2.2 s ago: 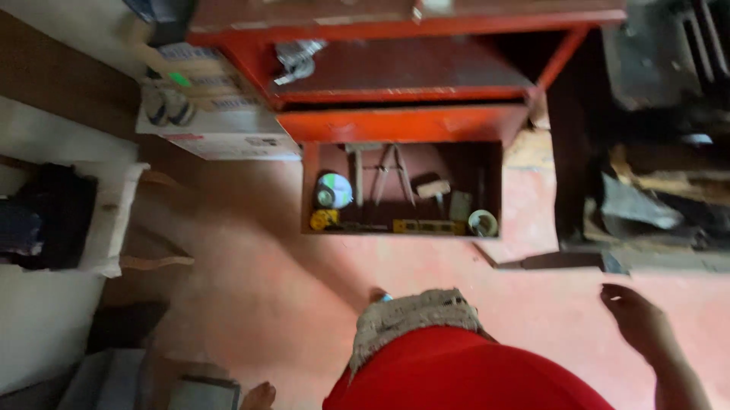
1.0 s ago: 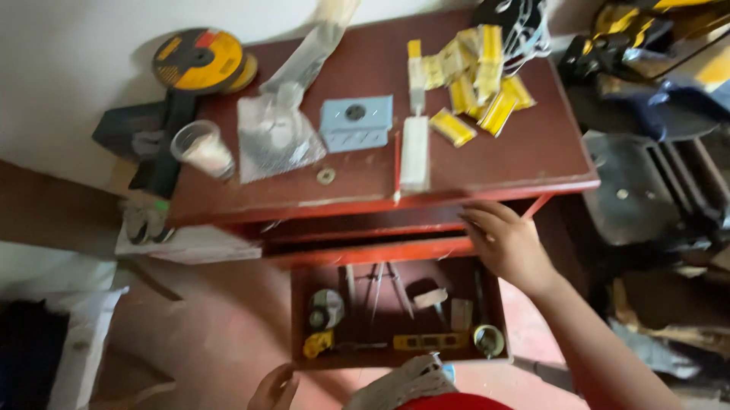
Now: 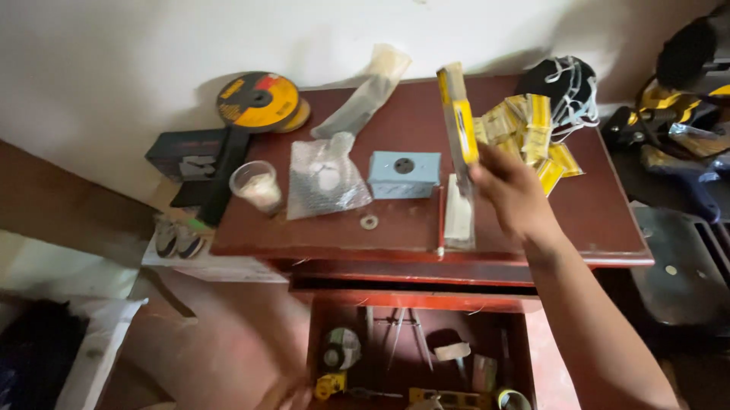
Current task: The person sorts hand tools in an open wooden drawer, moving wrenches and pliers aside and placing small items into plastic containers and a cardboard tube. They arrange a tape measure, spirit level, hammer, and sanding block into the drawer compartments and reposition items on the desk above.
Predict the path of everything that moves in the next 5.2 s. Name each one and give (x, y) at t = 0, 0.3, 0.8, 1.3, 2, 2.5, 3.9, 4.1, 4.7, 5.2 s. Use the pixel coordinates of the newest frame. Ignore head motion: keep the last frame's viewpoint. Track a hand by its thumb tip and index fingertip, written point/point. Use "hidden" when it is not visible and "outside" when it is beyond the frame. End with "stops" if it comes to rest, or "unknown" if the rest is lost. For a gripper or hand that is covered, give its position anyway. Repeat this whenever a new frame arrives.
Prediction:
long yellow and clear tool package: (459, 120) (418, 250) (355, 348) (349, 379) (413, 402) outside (481, 325) (482, 316) (484, 323) (484, 323)
left hand: (303, 393)/(308, 377) (370, 315)/(350, 246) (335, 372)/(321, 330) (313, 327)/(341, 348) (417, 406)/(421, 400) outside (462, 337)/(470, 328) (458, 351)/(466, 331) outside outside/(377, 387)
right hand: (473, 171)/(475, 146) (454, 294)/(431, 265) (405, 396)/(408, 351) outside/(378, 398) (436, 402)/(424, 384) outside/(438, 404) (487, 338)/(498, 340) (490, 335)/(494, 340) (480, 361)/(483, 356) (378, 386)/(343, 399)

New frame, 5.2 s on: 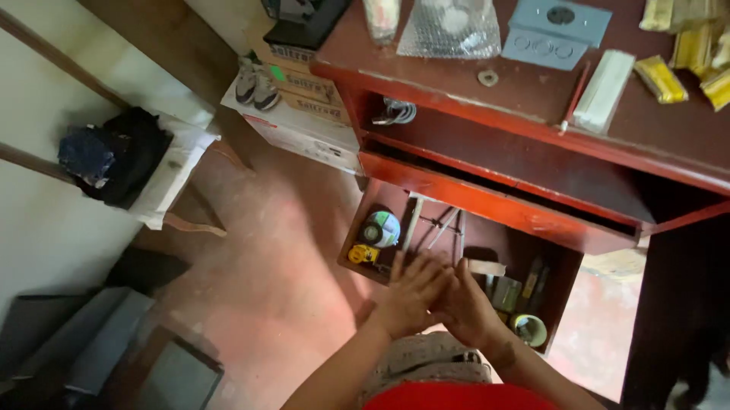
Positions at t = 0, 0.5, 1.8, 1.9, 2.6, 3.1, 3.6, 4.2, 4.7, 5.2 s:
clear plastic cup with small items: (382, 19) (382, 19) (429, 262) (431, 283) (441, 313) (421, 306) (403, 251) (396, 241) (388, 261) (388, 261)
left hand: (450, 317)/(451, 269) (383, 143)/(351, 108) (433, 300)/(435, 255) (434, 317)/(435, 275) (425, 335)/(426, 305) (403, 304)/(415, 295) (357, 295)/(357, 299) (331, 329)/(333, 326) (304, 365)/(299, 334) (334, 309)/(334, 287)
right hand: (463, 261)/(421, 265) (456, 227)/(457, 218) (432, 293)/(432, 293) (429, 309)/(431, 311) (428, 339)/(436, 301) (424, 340)/(424, 293) (395, 267)/(411, 245) (395, 261)/(410, 234) (485, 322)/(492, 311) (524, 354)/(531, 344)

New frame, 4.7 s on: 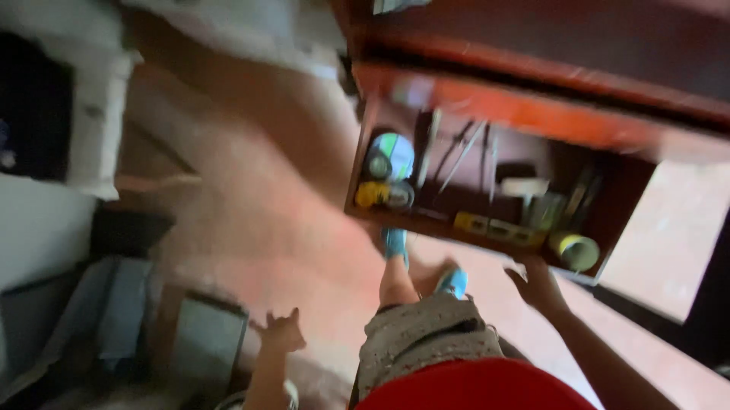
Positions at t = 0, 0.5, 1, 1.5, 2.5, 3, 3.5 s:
clear plastic bag with gray hardware: hidden (388, 13) (388, 13) (388, 13) (386, 44) (404, 26) (434, 208)
left hand: (314, 340)/(301, 308) (338, 287)/(333, 262) (349, 307)/(325, 272) (325, 310)/(313, 292) (304, 284)/(299, 270) (312, 271)/(309, 257) (438, 224)/(378, 165)
right hand: (508, 270)/(514, 256) (564, 310)/(571, 299) (598, 319)/(601, 306) (514, 174)/(516, 157) (459, 8)/(446, 2) (492, 8)/outside (472, 226)/(478, 221)

